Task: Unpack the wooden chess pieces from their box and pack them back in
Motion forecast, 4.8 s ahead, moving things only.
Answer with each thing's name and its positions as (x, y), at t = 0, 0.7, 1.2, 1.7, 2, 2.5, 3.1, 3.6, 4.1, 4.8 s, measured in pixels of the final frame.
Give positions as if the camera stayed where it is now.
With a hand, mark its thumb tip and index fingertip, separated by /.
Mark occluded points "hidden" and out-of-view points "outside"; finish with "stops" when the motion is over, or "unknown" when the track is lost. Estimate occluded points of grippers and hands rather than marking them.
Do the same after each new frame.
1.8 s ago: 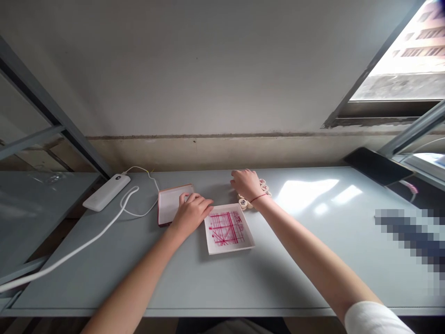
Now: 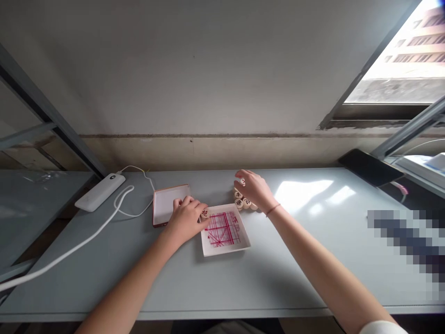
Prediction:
round wooden chess piece, red character: (243, 182) (240, 175) (219, 208) (226, 206) (216, 215) (214, 213) (214, 212) (213, 212) hidden hidden
round wooden chess piece, red character: (251, 181) (251, 181) (251, 181) (251, 181) (251, 181) (251, 181) (250, 178) (247, 175) (224, 204) (233, 202)
left hand: (208, 216)/(207, 212) (214, 216)/(211, 200) (218, 215)/(220, 207) (214, 218)/(216, 218) (211, 219)/(214, 208) (207, 221)/(215, 210) (213, 202)/(216, 200) (192, 201)/(198, 196) (227, 215)/(230, 200) (220, 208)/(222, 204)
right hand: (237, 182)/(235, 179) (234, 176)/(234, 174) (219, 210)/(218, 206) (228, 211)/(220, 205) (220, 218)/(214, 216) (217, 217)/(216, 218) (246, 183)/(245, 180) (247, 179)/(247, 174) (225, 209)/(223, 207) (232, 202)/(230, 201)

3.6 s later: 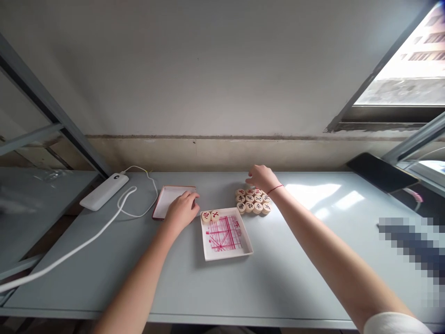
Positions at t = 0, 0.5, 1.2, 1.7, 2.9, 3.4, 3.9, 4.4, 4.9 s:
round wooden chess piece, red character: (250, 177) (225, 207) (235, 206) (237, 206) (226, 214) stops
round wooden chess piece, red character: (261, 186) (261, 186) (261, 186) (261, 186) (261, 186) (264, 184) (262, 179) (234, 207) (245, 202)
left hand: (194, 203)/(200, 198) (229, 219)/(232, 203) (221, 211)/(223, 207) (227, 221)/(226, 223) (226, 222)/(227, 212) (225, 221)/(227, 210) (227, 219)/(228, 204) (234, 216)/(238, 207) (236, 219)/(235, 221)
right hand: (250, 181)/(250, 176) (226, 213)/(224, 210) (234, 206)/(232, 205) (236, 207)/(233, 202) (233, 217)/(227, 215) (259, 184)/(259, 181) (259, 181)/(260, 180) (234, 211)/(232, 206) (244, 204)/(241, 200)

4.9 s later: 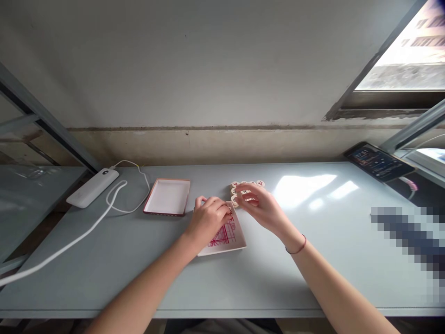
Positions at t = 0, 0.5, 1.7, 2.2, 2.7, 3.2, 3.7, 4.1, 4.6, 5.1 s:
round wooden chess piece, red character: (238, 196) (227, 210) (226, 207) stops
round wooden chess piece, red character: (235, 185) (235, 185) (233, 182) (233, 182) (217, 205) (206, 223) (216, 216) (203, 225) (200, 222) (200, 220)
left hand: (229, 213)/(229, 215) (218, 218)/(219, 202) unknown
right hand: (237, 198)/(234, 193) (232, 213)/(225, 211) (231, 182)/(233, 182) (231, 183)/(231, 182) (214, 207)/(214, 199) (209, 222)/(208, 217) (214, 219)/(207, 216) (206, 230)/(197, 219) (206, 226)/(204, 227) (241, 182)/(241, 178)

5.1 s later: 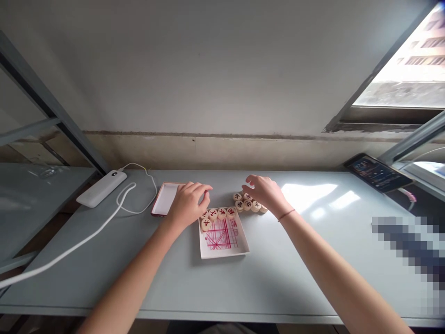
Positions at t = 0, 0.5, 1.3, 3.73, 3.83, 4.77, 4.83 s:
round wooden chess piece, red character: (246, 188) (245, 187) (226, 207) (216, 224) stops
left hand: (206, 194)/(212, 193) (202, 199)/(208, 200) (219, 213)/(225, 206) unknown
right hand: (245, 187)/(245, 184) (244, 192)/(242, 189) (227, 210)/(224, 205) (221, 228)/(217, 225) (220, 228)/(218, 226) (224, 225)/(224, 229) (231, 218)/(230, 220)

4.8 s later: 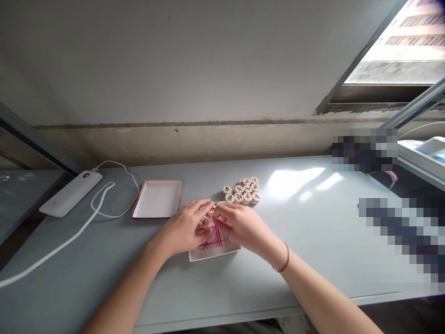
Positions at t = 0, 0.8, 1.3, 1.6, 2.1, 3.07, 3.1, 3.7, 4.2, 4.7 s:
round wooden chess piece, red character: (246, 182) (243, 176) (240, 176) (227, 185) (229, 196) (214, 218) stops
round wooden chess piece, red character: (254, 181) (254, 181) (254, 181) (254, 181) (254, 181) (254, 181) (254, 181) (255, 181) (265, 184) (226, 208)
left hand: (205, 228)/(216, 204) (212, 229)/(217, 202) (212, 217)/(215, 192) (226, 200)/(223, 178) (214, 221)/(220, 223) (213, 230)/(217, 204) (214, 229)/(217, 203) (215, 225)/(217, 205) (214, 226)/(217, 203) (220, 217)/(225, 205)
right hand: (220, 215)/(219, 218) (239, 180)/(238, 180) (235, 177)/(235, 173) (225, 181)/(218, 176) (233, 197)/(227, 195) (216, 223)/(216, 226) (217, 223)/(218, 225) (256, 176)/(248, 184) (262, 183)/(260, 184) (223, 209)/(222, 207)

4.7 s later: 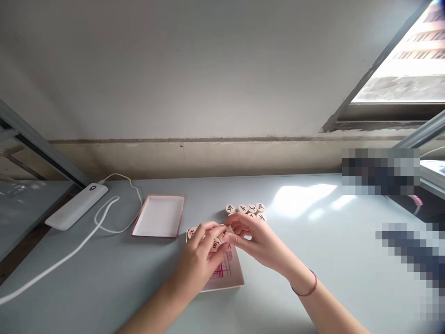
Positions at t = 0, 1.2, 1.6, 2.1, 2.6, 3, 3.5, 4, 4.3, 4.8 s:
round wooden chess piece, red character: (228, 231) (231, 238) (230, 240) (227, 240) stops
round wooden chess piece, black character: (230, 208) (230, 208) (230, 208) (230, 208) (230, 208) (229, 207) (229, 208) (212, 229) (218, 232) (196, 264)
left hand: (222, 242)/(227, 229) (222, 246)/(228, 249) (218, 251)/(224, 245) (210, 248)/(218, 225) (210, 250)/(217, 225) (213, 249)/(217, 225) (214, 252)/(216, 222) (209, 240)/(216, 228) (196, 265)/(195, 266) (196, 286)/(202, 235)
right hand: (224, 235)/(224, 231) (232, 246)/(230, 244) (234, 248)/(230, 248) (230, 245)/(232, 250) (231, 210)/(229, 202) (231, 207)/(227, 206) (232, 208)/(229, 210) (213, 230)/(215, 229) (216, 233)/(215, 230) (201, 268)/(193, 272)

